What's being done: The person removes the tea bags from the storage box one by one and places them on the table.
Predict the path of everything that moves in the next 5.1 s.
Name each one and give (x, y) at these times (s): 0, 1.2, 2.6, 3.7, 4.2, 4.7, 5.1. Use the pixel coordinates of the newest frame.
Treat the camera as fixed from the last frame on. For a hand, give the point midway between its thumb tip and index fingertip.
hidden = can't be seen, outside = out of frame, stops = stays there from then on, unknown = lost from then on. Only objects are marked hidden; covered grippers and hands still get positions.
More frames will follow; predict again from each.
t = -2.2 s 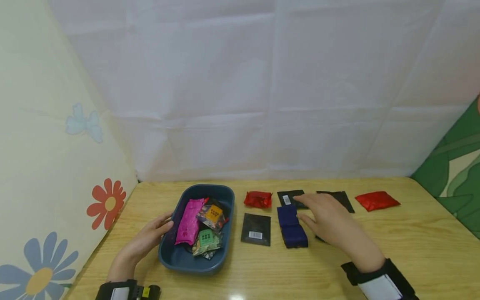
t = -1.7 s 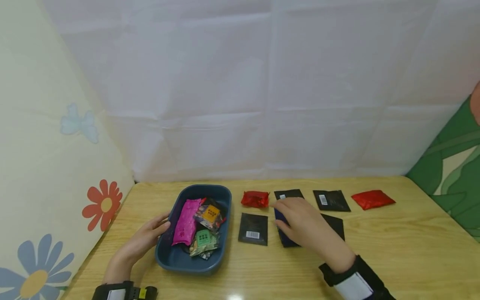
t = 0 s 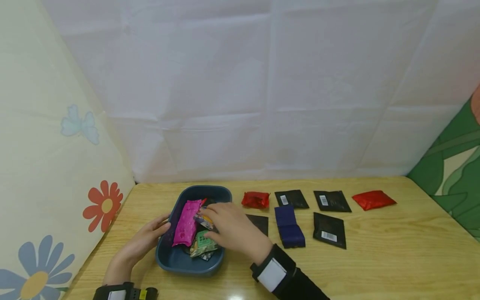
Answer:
black tea packet with orange label: (206, 217) (204, 216) (200, 222) (218, 231) (248, 226) (269, 220) (291, 221)
right hand: (211, 225) (211, 214) (204, 221) (219, 237) (250, 231) (271, 221) (294, 222)

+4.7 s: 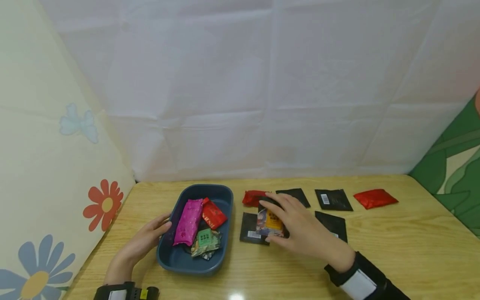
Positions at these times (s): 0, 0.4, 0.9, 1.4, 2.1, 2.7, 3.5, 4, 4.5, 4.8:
black tea packet with orange label: (271, 219) (292, 220) (319, 218) (343, 215) (370, 216) (382, 227) (380, 228) (381, 230) (386, 232) (386, 232)
right hand: (272, 221) (295, 222) (319, 220) (342, 216) (370, 218) (382, 224) (383, 224) (383, 220) (372, 209) (349, 202)

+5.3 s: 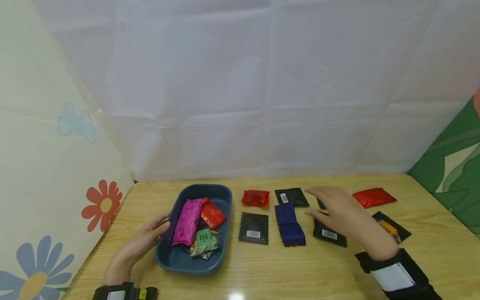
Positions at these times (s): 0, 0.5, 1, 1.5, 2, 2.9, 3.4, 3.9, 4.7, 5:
black tea packet with light green label: (205, 241) (205, 241) (205, 241) (205, 241) (205, 241) (194, 248) (193, 246) (194, 242) hidden hidden
right hand: (316, 202) (280, 209) (251, 214) (226, 219) (203, 235) (211, 258) (212, 251) (211, 247) (212, 240) (210, 238)

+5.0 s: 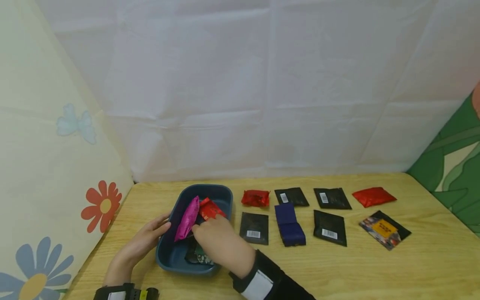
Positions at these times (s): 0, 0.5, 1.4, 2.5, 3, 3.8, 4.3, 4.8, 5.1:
black tea packet with light green label: hidden (184, 235) (201, 240) (241, 233) (251, 249) (252, 267) (252, 267) (251, 267) (256, 268)
right hand: (210, 239) (198, 235) (215, 237) (256, 236) (265, 253) (263, 287) (262, 286) (263, 279) (264, 261)

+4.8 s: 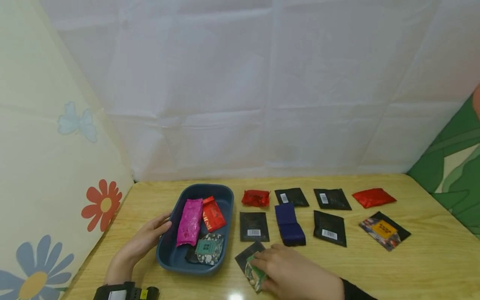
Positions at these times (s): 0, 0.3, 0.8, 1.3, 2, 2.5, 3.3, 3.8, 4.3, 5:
black tea packet with teal label: (205, 249) (205, 249) (205, 249) (205, 249) (205, 249) (205, 249) (195, 253) (196, 253) (199, 251) (193, 239)
right hand: (263, 279) (264, 260) (233, 244) (213, 239) (189, 245) (202, 250) (213, 257) (214, 254) (213, 251) (204, 239)

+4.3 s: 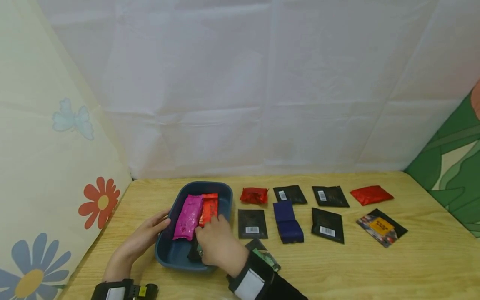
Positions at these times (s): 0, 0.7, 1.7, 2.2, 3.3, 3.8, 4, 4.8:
black tea packet with teal label: (196, 249) (190, 236) (188, 230) (205, 238) (249, 234) (269, 238) (275, 242) (294, 251)
right hand: (212, 248) (202, 237) (201, 230) (215, 239) (255, 239) (274, 243) (281, 247) (299, 255)

